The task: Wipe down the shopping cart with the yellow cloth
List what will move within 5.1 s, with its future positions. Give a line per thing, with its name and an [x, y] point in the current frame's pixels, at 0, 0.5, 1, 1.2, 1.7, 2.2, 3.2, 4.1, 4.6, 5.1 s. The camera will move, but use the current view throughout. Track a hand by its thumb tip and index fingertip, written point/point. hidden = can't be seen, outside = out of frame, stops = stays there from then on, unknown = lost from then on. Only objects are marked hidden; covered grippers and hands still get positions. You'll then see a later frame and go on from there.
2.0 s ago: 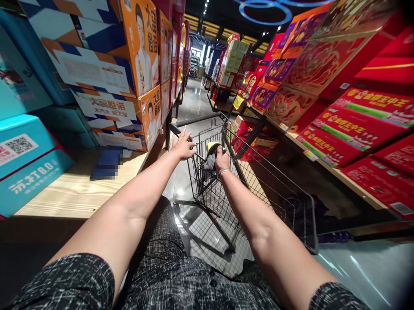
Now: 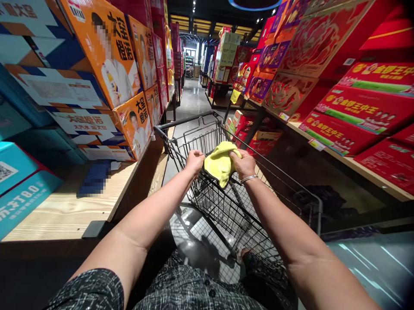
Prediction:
yellow cloth: [221, 163] [229, 161] [226, 160] [217, 158] [191, 147] [209, 171] [203, 145] [215, 166] [221, 177] [195, 182]
black wire shopping cart: [234, 188] [234, 188] [234, 188] [234, 188] [217, 165] [215, 169] [209, 160] [209, 156] [210, 156] [217, 159]
left hand: [207, 156]/[203, 151] [231, 145]/[233, 155] [223, 143]/[225, 147] [206, 147]/[201, 137] [188, 155]/[174, 135] [187, 146]/[176, 130] [197, 162]/[189, 145] [194, 142]/[191, 150] [193, 144]/[198, 143] [193, 145]/[199, 144]

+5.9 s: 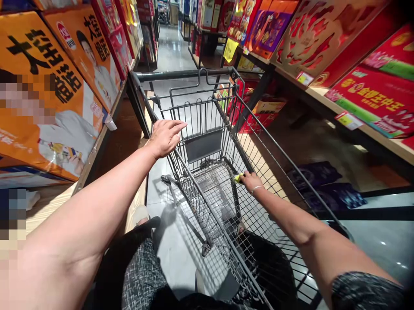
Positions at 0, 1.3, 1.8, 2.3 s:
yellow cloth: [239, 178] hidden [210, 192] [208, 215]
left hand: [179, 136]/[189, 127] [181, 132]/[187, 127] [184, 138]/[190, 132] [199, 147]/[200, 148]

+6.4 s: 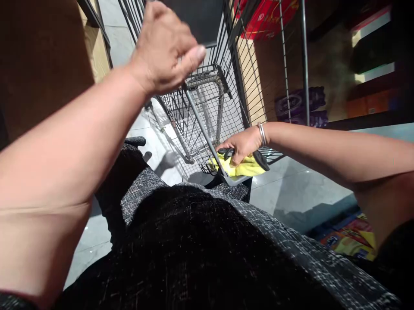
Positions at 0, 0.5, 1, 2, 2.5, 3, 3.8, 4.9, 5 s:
yellow cloth: [241, 164] [268, 135] [216, 154] [293, 116] [271, 26] [233, 47] [171, 81] [161, 21] [144, 34]
black wire shopping cart: hidden [220, 73] [220, 57] [223, 74] [240, 60] [248, 24] [255, 5] [242, 20] [243, 16]
right hand: [229, 170]/[224, 162] [278, 137]/[268, 134] [217, 152]/[216, 147] [290, 128]/[301, 113] [268, 66]/[278, 27] unknown

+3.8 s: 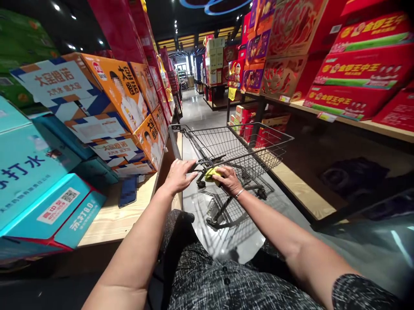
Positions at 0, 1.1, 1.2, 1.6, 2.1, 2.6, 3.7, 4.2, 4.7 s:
yellow cloth: [213, 174] [209, 161] [205, 164] [241, 152] [217, 154] [211, 155] [205, 178] [215, 179] [228, 184]
left hand: [197, 171]/[196, 163] [198, 166]/[191, 167] [198, 166]/[190, 167] [197, 165]/[188, 167] [192, 163]/[188, 152] [202, 168]/[196, 164] [201, 166]/[205, 163] [206, 168]/[205, 163] [215, 165]/[214, 159]
right hand: [216, 179]/[211, 178] [216, 170]/[209, 162] [213, 169]/[205, 164] [243, 160]/[239, 153] [225, 157]/[219, 154] [217, 160]/[212, 156] [211, 181]/[205, 179] [221, 180]/[217, 180] [229, 188]/[225, 188]

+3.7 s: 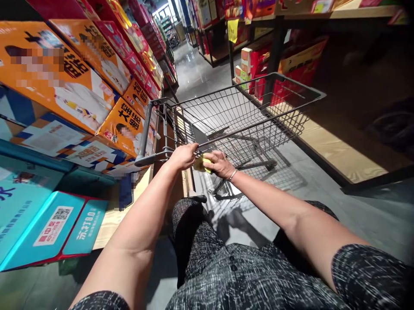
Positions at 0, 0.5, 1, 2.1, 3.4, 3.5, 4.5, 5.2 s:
yellow cloth: [204, 164] [217, 162] [235, 163] [234, 131] [248, 174] [257, 157] [285, 140] [266, 134]
black wire shopping cart: [230, 129] [226, 128] [220, 126] [214, 135] [218, 144] [212, 140] [214, 140] [214, 137]
left hand: [193, 155]/[198, 148] [200, 155]/[199, 148] [211, 149]/[209, 140] [205, 155]/[204, 149] [238, 163]/[234, 152] [237, 160]/[233, 153] [233, 159]/[233, 152] [239, 157]/[238, 151]
right hand: [211, 166]/[204, 165] [224, 162]/[219, 163] [236, 167]/[232, 167] [249, 141]/[236, 130] [258, 174]/[250, 174] [264, 159]/[256, 156] [294, 149]/[288, 138] [275, 141]/[267, 130]

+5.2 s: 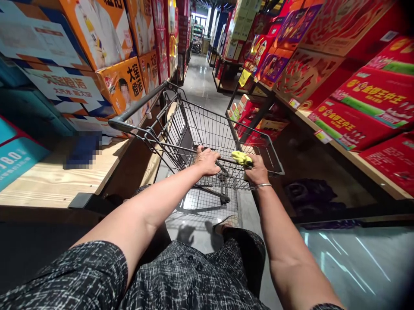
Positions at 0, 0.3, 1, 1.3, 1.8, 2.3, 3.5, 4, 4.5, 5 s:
yellow cloth: [242, 159] [257, 162] [243, 163] [247, 168] [225, 189] [243, 169] [230, 187] [231, 171] [194, 164] [219, 170]
black wire shopping cart: [207, 142] [213, 144] [210, 139] [210, 139] [208, 138] [207, 133] [208, 130] [206, 132] [197, 132] [199, 133]
left hand: [219, 166]/[219, 162] [224, 164]/[224, 160] [208, 140]/[208, 143] [215, 153]/[223, 152] [218, 153]/[222, 154] [220, 148]/[222, 149] [218, 139]/[217, 139] [207, 137]/[208, 138] [200, 144]/[202, 152] [201, 150]/[201, 158]
right hand: [245, 166]/[243, 157] [260, 170]/[261, 160] [251, 180]/[247, 164] [251, 181]/[248, 167] [220, 193]/[216, 191] [243, 175]/[240, 172] [229, 194]/[225, 190] [236, 184]/[231, 171] [197, 170]/[190, 164] [222, 176]/[217, 171]

